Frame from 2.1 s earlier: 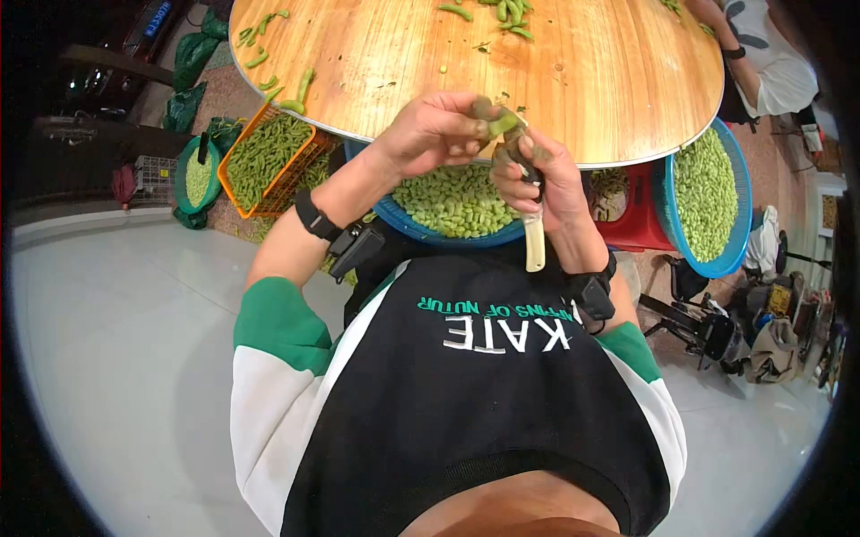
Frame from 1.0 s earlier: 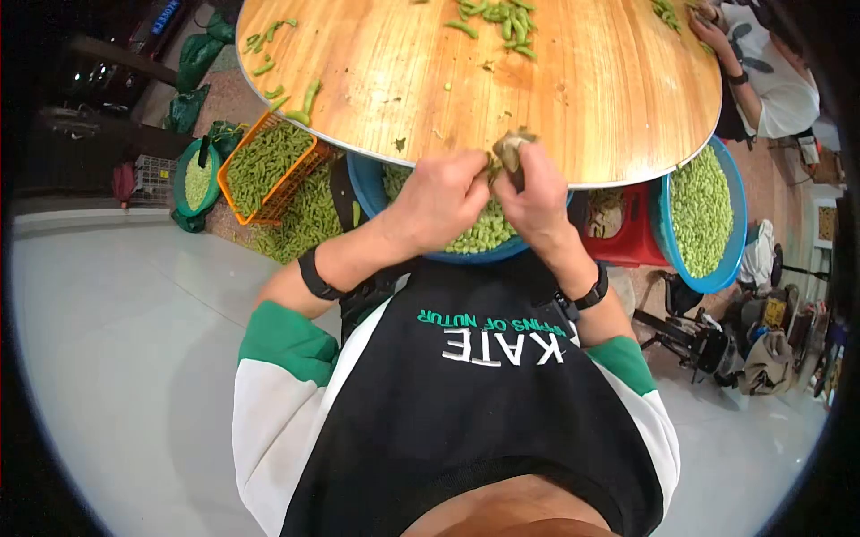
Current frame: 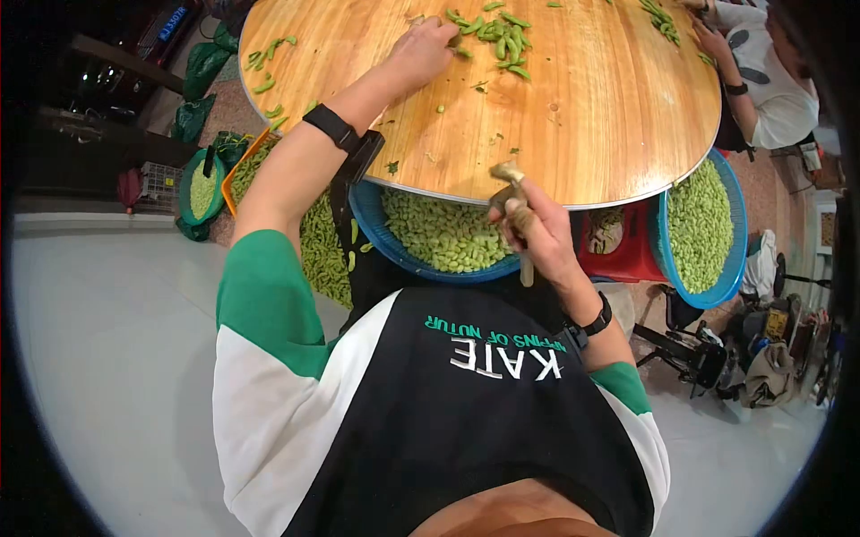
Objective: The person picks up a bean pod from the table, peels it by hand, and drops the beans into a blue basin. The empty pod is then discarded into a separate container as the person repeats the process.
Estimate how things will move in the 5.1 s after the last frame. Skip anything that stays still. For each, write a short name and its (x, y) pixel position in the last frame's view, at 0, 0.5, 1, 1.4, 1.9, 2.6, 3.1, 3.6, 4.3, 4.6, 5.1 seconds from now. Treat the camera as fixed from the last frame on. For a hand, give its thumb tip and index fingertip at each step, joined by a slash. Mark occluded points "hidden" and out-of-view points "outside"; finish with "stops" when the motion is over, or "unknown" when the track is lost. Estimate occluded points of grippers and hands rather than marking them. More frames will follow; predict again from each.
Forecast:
small knife with cream handle: (521, 239) (513, 234) (508, 240) (515, 249) (512, 251) (513, 198) (504, 230) (485, 244) (540, 227) (527, 233) (529, 239)
green bean pod: (460, 51) (495, 144) (489, 153) (492, 160) (492, 159) (486, 198) (477, 228) hidden hidden hidden hidden
small bunch of green bean pods: (504, 38) (504, 38) (504, 38) (504, 38) (504, 38) (504, 38) (504, 38) (504, 38) (505, 46) (506, 82) (519, 104)
left hand: (444, 44)/(452, 36) (479, 148)/(483, 153) (471, 153)/(484, 149) (478, 167)/(483, 157) (478, 162)/(480, 178) (476, 205)/(475, 213) (464, 229)/(473, 224) (376, 230)/(372, 226) (508, 15)/(500, 13) (527, 57)/(524, 49) (520, 104)/(522, 97)
right hand: (506, 203)/(492, 179) (515, 162)/(493, 135) (509, 173)/(492, 167) (522, 169)/(507, 169) (512, 178)/(492, 167) (500, 196)/(505, 183) (494, 228)/(500, 218) (469, 246)/(475, 235) (515, 225)/(513, 201) (501, 231)/(497, 206) (540, 179)/(524, 153)

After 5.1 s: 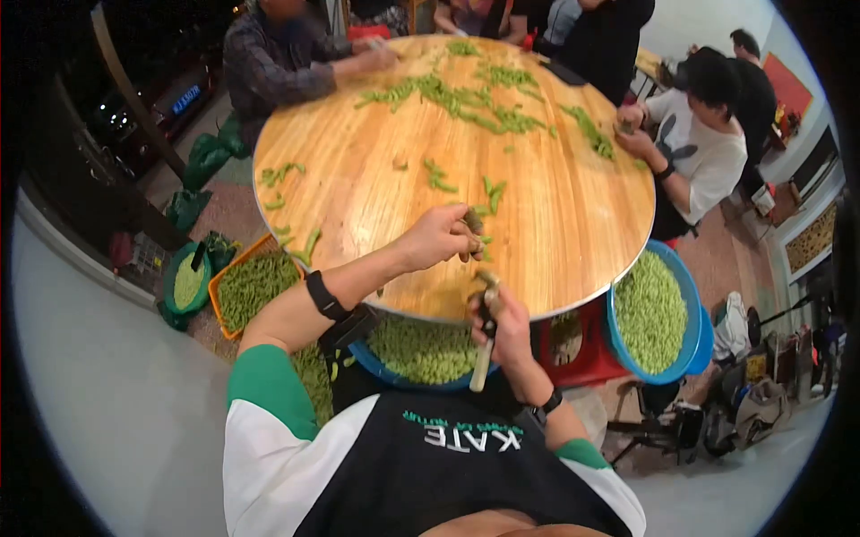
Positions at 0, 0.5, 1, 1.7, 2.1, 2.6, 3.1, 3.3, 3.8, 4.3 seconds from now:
small knife with cream handle: (485, 342) (475, 347) (480, 343) (478, 358) (470, 325) (478, 323) (492, 341) (496, 341) (504, 338) (488, 346)
green bean pod: (476, 228) (467, 285) (469, 286) (456, 296) (447, 307) (450, 312) hidden hidden hidden hidden
green bean pod: hidden hidden hidden hidden hidden hidden hidden (471, 226) (492, 271) (473, 285)
small bunch of green bean pods: (474, 242) (458, 231) stops
left hand: (475, 242)/(477, 236) (459, 286)/(461, 285) (459, 285)/(464, 286) (448, 302)/(447, 303) (442, 309)/(451, 316) (439, 315)/(442, 307) (404, 289)/(416, 283) (464, 236)/(474, 231) (487, 277)/(492, 273) (467, 293)/(471, 291)
right hand: (491, 296)/(479, 278) (479, 302)/(461, 290) (482, 302)/(466, 293) (474, 310)/(455, 290) (454, 318)/(456, 299) (463, 320)/(468, 303) (489, 306)/(479, 287) (495, 305)/(483, 286) (510, 292)/(496, 275) (486, 301)/(471, 291)

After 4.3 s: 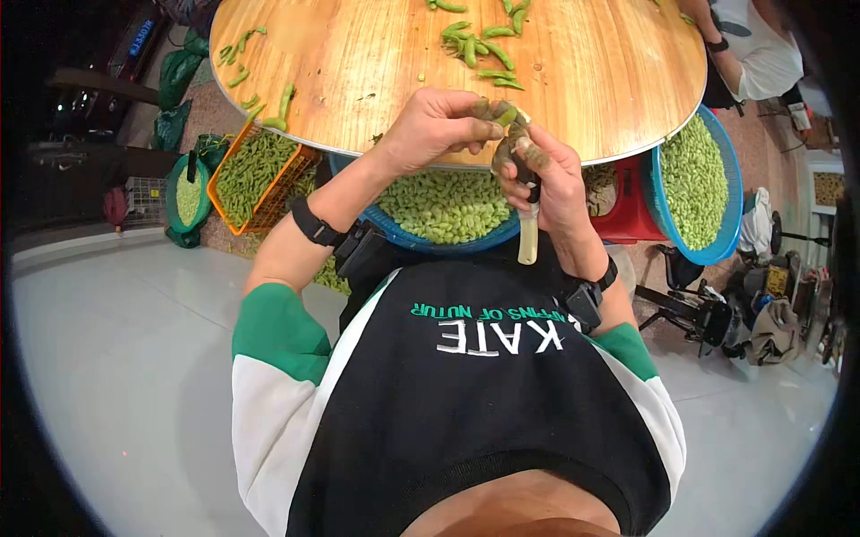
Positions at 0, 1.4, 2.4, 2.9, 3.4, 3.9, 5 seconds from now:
small knife with cream handle: (531, 205) (512, 166) (542, 200) (533, 202) (534, 203) (522, 206) (518, 215)
green bean pod: (504, 119) (486, 155) hidden hidden hidden hidden hidden
green bean pod: hidden hidden (502, 58) (507, 108) (504, 126) (495, 135) (482, 135)
left hand: (496, 131)/(501, 128) (470, 166)/(470, 172) (499, 74)/(501, 73) (496, 113)/(495, 122) (489, 107)/(498, 115) (489, 141)/(495, 122) (474, 142)/(472, 144)
right hand: (526, 141)/(502, 128) (497, 160)/(504, 139) (544, 132)/(527, 108) (530, 131)/(507, 113) (527, 141)/(503, 122) (515, 138)/(499, 131) (504, 157)/(480, 147)

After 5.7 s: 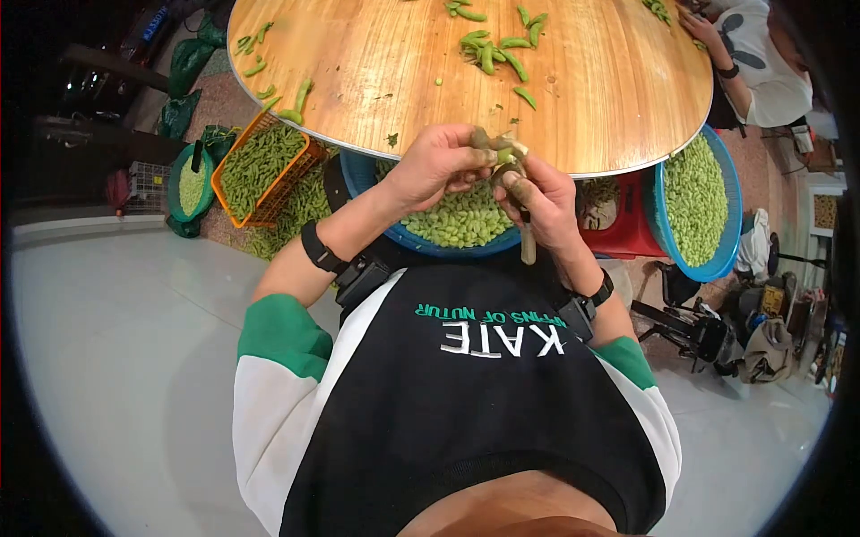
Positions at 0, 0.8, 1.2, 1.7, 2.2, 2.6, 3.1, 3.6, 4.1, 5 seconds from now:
small knife with cream handle: (525, 222) (514, 197) (538, 215) (534, 203) (533, 213) (536, 223) (532, 213) (525, 177) (529, 185) (511, 178)
green bean pod: hidden (491, 57) (500, 47) (530, 110) (518, 121) (517, 129) (512, 135) (503, 160) hidden hidden
left hand: (489, 155)/(494, 155) (399, 151)/(404, 145) (481, 45)/(495, 41) (509, 117)/(511, 117) (499, 128)/(506, 126) (495, 139)/(497, 134) (491, 133)/(498, 138) (482, 180)/(478, 173) (363, 206)/(366, 204) (529, 67)/(526, 67)
right hand: (509, 178)/(494, 162) (490, 199)/(486, 167) (535, 163)/(519, 136) (540, 138)/(520, 125) (536, 141)/(519, 136) (538, 146)/(518, 144) (530, 151)/(514, 142) (507, 166)/(513, 142) (512, 181)/(510, 154) (512, 181)/(507, 152)

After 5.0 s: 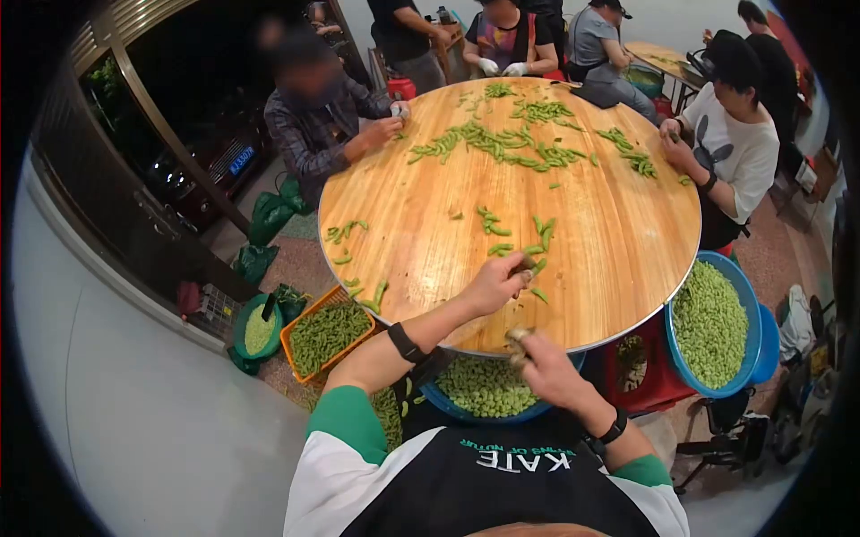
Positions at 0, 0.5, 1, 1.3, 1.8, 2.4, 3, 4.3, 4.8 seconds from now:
small knife with cream handle: (521, 356) (550, 373) (546, 372) (549, 375) (538, 378) (542, 344) (512, 374) (550, 365) (535, 372)
green bean pod: (524, 266) (535, 307) (533, 308) (530, 313) (523, 314) (522, 330) (499, 365) hidden hidden
green bean pod: hidden (500, 265) (500, 265) (500, 265) (500, 265) (500, 265) (500, 265) (510, 264) (517, 310)
curved green bean pod: (500, 248) (500, 248) (500, 248) (500, 248) (500, 248) (500, 248) (500, 248) (498, 295) hidden
left hand: (532, 275)/(531, 275) (523, 312)/(524, 318) (519, 311)/(521, 314) (515, 311)/(523, 315) (513, 322)/(513, 329) (508, 344)/(507, 343) (491, 369)/(497, 363) (499, 272)/(504, 267) (506, 315)/(509, 320)
right hand: (522, 358)/(518, 339) (548, 325)/(534, 315) (545, 323)/(534, 317) (548, 322)/(534, 317) (538, 330)/(529, 329) (523, 340)/(529, 316) (509, 370)/(511, 359) (549, 322)/(539, 306) (531, 326)/(518, 306)

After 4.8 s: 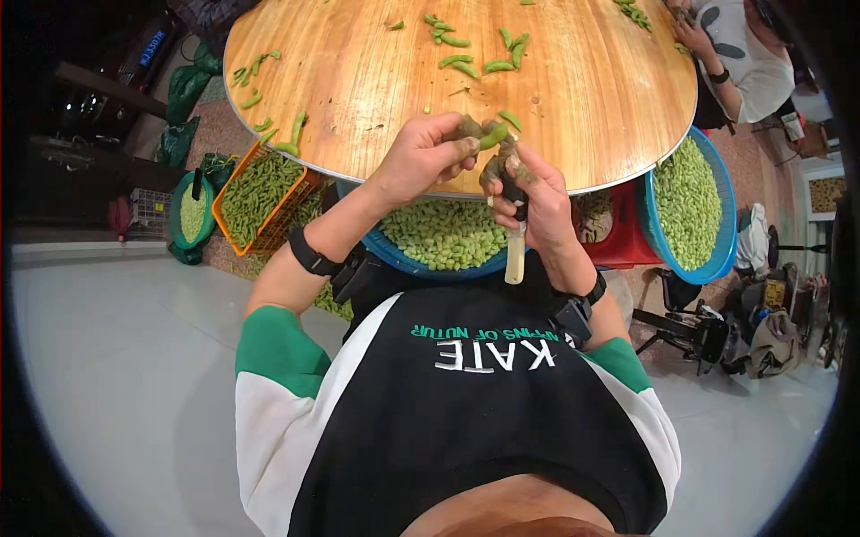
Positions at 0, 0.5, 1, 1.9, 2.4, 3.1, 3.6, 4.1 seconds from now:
small knife with cream handle: (517, 226) (515, 232) (519, 240) (520, 210) (507, 215) (513, 248) (508, 264) (516, 255)
green bean pod: (492, 137) (495, 145) (486, 156) (488, 174) (478, 208) (466, 227) (474, 231) hidden
left hand: (474, 143)/(478, 149) (476, 149)/(487, 148) (477, 167)/(482, 149) (470, 196)/(472, 188) (468, 216)/(465, 208) (451, 232)/(452, 222) (452, 244)/(457, 230) (464, 198)/(473, 190)
right hand: (513, 161)/(490, 132) (514, 167)/(491, 151) (513, 169)/(496, 163) (493, 186)/(498, 155) (491, 208)/(498, 193) (477, 221)/(477, 221) (478, 225)/(478, 231) (487, 250)/(486, 239)

